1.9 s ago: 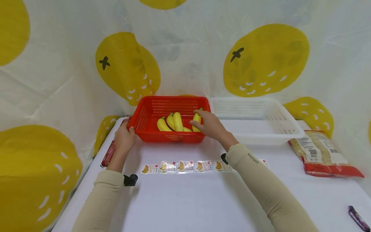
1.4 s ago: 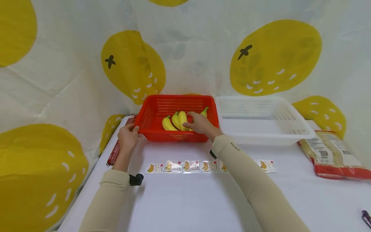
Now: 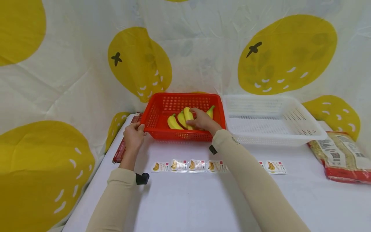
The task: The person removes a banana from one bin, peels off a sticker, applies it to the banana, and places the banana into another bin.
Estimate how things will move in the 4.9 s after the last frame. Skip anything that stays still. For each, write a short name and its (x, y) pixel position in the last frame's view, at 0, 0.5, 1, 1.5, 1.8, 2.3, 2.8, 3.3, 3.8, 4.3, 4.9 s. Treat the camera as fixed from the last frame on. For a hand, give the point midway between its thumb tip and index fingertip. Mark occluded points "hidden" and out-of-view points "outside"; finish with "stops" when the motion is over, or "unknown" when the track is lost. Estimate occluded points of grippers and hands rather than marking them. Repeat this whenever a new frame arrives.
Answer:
yellow banana: (188, 117) (191, 108) (196, 117) (205, 156) (208, 181) (215, 197) stops
left hand: (145, 123) (145, 123) (144, 123) (144, 122) (143, 122) (144, 122) (139, 123) (164, 147) (178, 165) (177, 162) (179, 159)
right hand: (191, 116) (195, 105) (202, 117) (212, 158) (215, 181) (223, 196) (222, 198) (222, 199) (223, 201) (225, 198) (228, 196)

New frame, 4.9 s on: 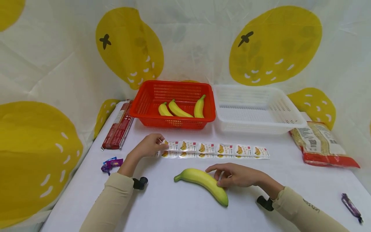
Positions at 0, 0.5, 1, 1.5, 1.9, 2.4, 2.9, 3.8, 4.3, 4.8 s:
white banana sticker: (171, 145) (174, 142) (174, 139) (174, 140) (172, 141) (171, 141) (171, 142) (172, 142) (175, 142) (181, 137)
left hand: (170, 146) (174, 143) (175, 142) (175, 138) (170, 135) (170, 138) (170, 139) (168, 139) (166, 140) (183, 136)
right hand: (216, 180) (199, 142) (179, 137) (178, 138) (177, 139) (176, 140) (177, 141) (177, 140) (180, 139) (186, 137)

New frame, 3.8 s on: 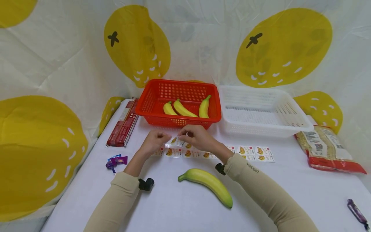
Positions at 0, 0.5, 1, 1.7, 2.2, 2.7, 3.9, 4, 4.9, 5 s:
white banana sticker: (179, 142) (181, 141) (188, 137) (190, 140) (195, 142) (207, 162) (208, 176) stops
left hand: (173, 139) (171, 139) (188, 135) (190, 138) (194, 140) (206, 160) (208, 176) stops
right hand: (182, 139) (186, 139) (192, 137) (197, 140) (208, 147) (220, 169) (223, 183) (223, 184) (219, 182) (219, 182)

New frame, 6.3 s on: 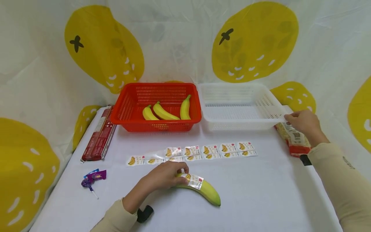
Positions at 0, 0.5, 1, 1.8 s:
yellow banana: (198, 184) (210, 120) (239, 101) (239, 119)
white banana sticker: (194, 181) (209, 117) (237, 98) (236, 118)
left hand: (191, 181) (204, 120) (234, 100) (235, 119)

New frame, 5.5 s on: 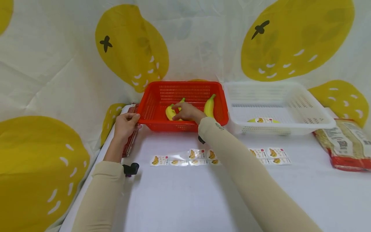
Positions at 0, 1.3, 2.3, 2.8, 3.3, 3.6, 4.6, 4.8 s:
yellow banana: (172, 115) (173, 111) (189, 115) (200, 156) (209, 179) stops
left hand: (142, 115) (141, 115) (141, 115) (140, 115) (141, 115) (140, 115) (168, 137) (184, 146)
right hand: (176, 113) (176, 107) (197, 114) (209, 156) (219, 180) stops

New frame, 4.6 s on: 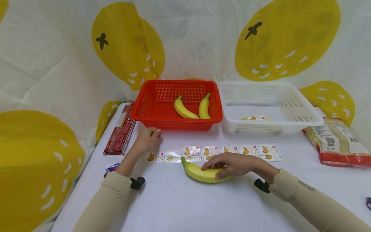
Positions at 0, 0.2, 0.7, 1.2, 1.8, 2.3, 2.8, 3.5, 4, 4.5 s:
white banana sticker: (192, 151) (192, 151) (192, 151) (192, 151) (195, 147) (198, 149) (198, 149) (200, 145) (204, 144) (207, 147)
left hand: (164, 134) (179, 143) (184, 152) (184, 150) (187, 149) (191, 149) (191, 149) (187, 149) (189, 142) (205, 143)
right hand: (213, 175) (213, 175) (213, 175) (213, 174) (204, 141) (200, 145) (201, 146) (203, 142) (208, 141) (211, 143)

